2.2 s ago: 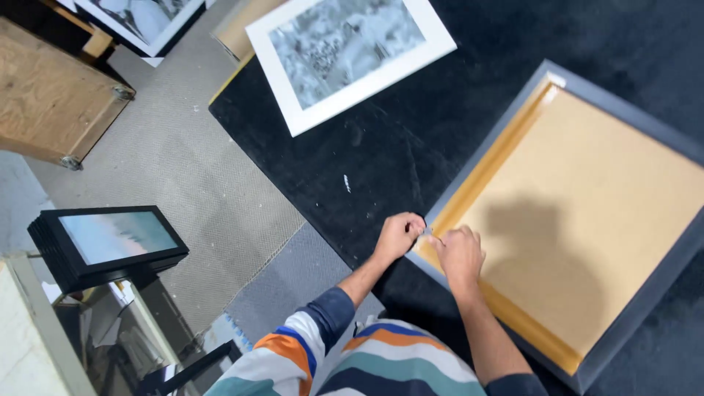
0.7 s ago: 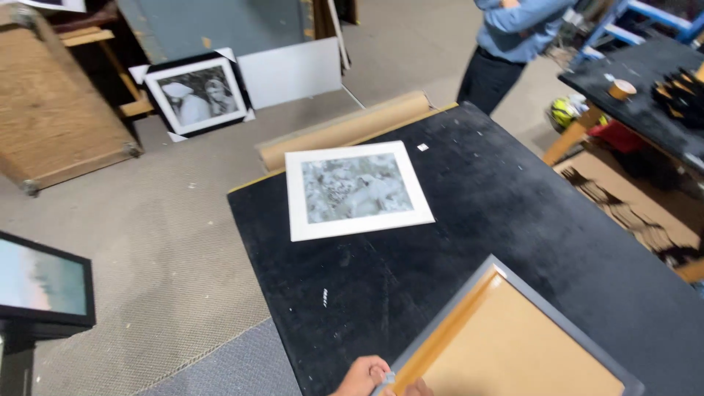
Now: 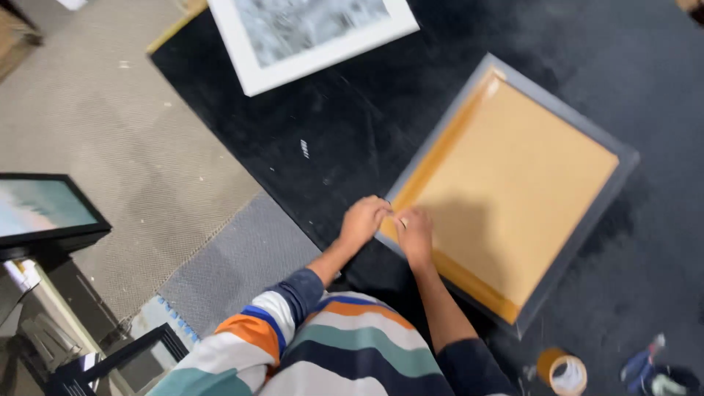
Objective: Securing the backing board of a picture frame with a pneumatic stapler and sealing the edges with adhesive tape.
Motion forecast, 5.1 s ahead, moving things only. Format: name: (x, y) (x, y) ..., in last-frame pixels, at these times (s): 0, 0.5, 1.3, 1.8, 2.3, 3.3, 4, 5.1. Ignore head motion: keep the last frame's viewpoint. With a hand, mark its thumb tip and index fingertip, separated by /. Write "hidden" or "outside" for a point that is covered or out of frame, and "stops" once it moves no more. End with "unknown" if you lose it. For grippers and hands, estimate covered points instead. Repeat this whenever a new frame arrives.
small razor blade: (389, 212) (393, 213) (419, 252) outside outside outside outside outside
left hand: (386, 211)/(390, 211) (392, 211)/(392, 211) (415, 248)/(416, 245) (555, 331)/(559, 318) outside outside outside outside
right hand: (392, 219)/(399, 218) (396, 223)/(400, 223) (429, 244)/(420, 250) outside outside outside outside (694, 379)/(702, 374)

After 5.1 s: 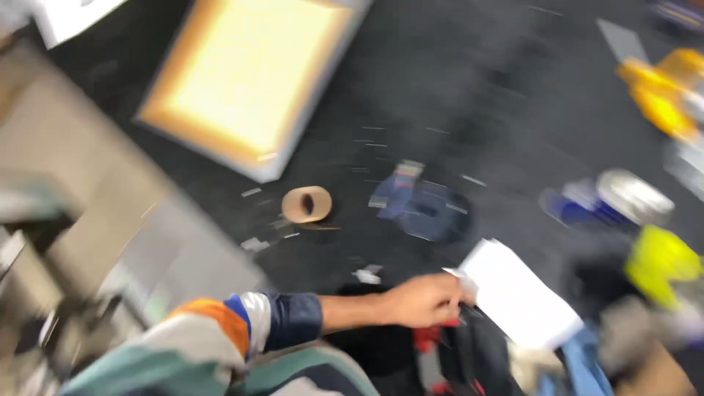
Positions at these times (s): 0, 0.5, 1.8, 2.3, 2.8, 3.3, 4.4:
small razor blade: (456, 275) hidden (186, 153) stops
left hand: (456, 309)/(456, 311) (228, 232)/(232, 232) (173, 149)/(171, 146) stops
right hand: (539, 232)/(547, 225) (230, 234)/(237, 234) (178, 152)/(179, 152) (182, 154)/(184, 154) (186, 156)/(190, 155) (188, 158)/(190, 155) (183, 156)/(182, 154)

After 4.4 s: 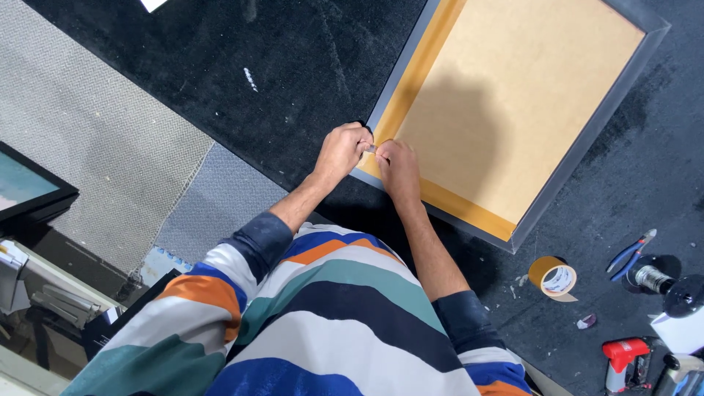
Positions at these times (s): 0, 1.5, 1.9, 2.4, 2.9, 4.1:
gray picture frame with brown backing board: (508, 93) (508, 93) (508, 93) (513, 105) (455, 95) (489, 124)
small razor blade: (370, 147) hidden (490, 285) stops
left hand: (368, 145)/(369, 146) (465, 247)/(507, 233) (374, 187)/(407, 179) (345, 187)/(378, 163) (359, 202)/(325, 172) (461, 234)/(490, 215)
right hand: (376, 158)/(378, 157) (507, 246)/(531, 236) (489, 229)/(519, 219) (487, 233)/(529, 230) (432, 253)/(438, 236) (539, 266)/(535, 274)

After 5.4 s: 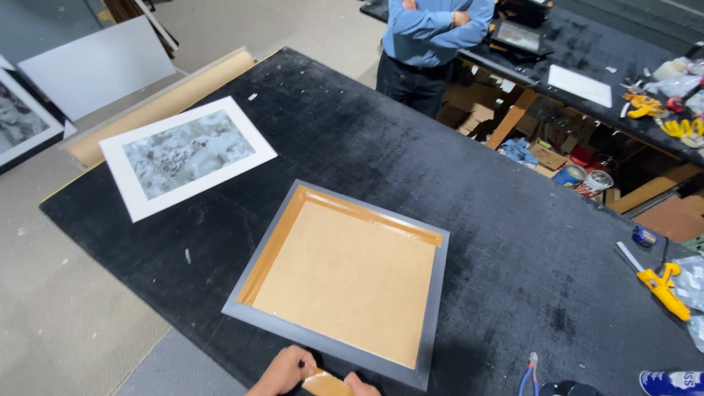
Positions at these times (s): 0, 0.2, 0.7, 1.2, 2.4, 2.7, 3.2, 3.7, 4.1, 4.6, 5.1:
roll of brown tape: (354, 389) outside (479, 390) (469, 386) (468, 386) (469, 385) (466, 385) (469, 385) stops
left hand: (307, 369)/(312, 373) (288, 347)/(290, 353) (242, 291)/(252, 265) (234, 292)/(243, 268) (234, 299)/(224, 283) (233, 297)/(224, 281) (369, 362)/(383, 335) (316, 369)/(334, 348) (239, 333)/(239, 302) (230, 293)/(233, 293) (189, 329)/(184, 325)
right hand: outside/(338, 390) outside (453, 390)/outside (442, 388)/(466, 391) (445, 384)/(459, 376) (445, 383)/(458, 374) (442, 384)/(458, 375) (444, 385)/(459, 380) (431, 390)/(435, 383) outside outside

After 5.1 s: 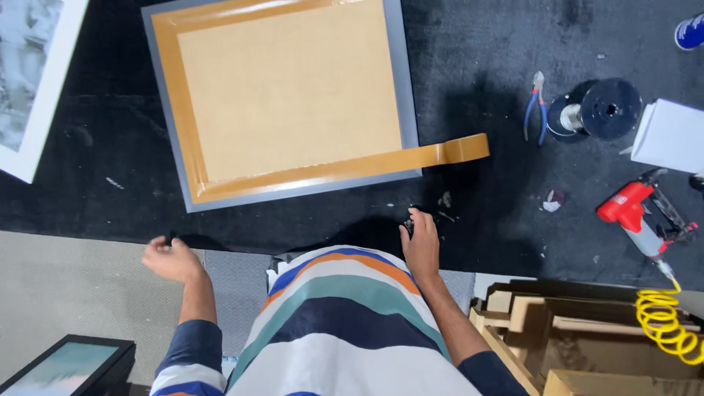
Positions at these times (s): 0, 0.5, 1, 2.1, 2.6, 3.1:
small razor blade: (408, 225) (407, 187) (405, 145) (403, 177) hidden hidden
left hand: (172, 241)/(164, 242) (365, 194)/(379, 168) (362, 188)/(393, 162) (361, 186)/(393, 160) (366, 180)/(396, 162) (369, 194)/(377, 160)
right hand: (402, 226)/(409, 211) (408, 228)/(410, 224) (403, 147)/(409, 144) (402, 173)/(409, 173) (451, 138)/(454, 133) (438, 161)/(438, 164)

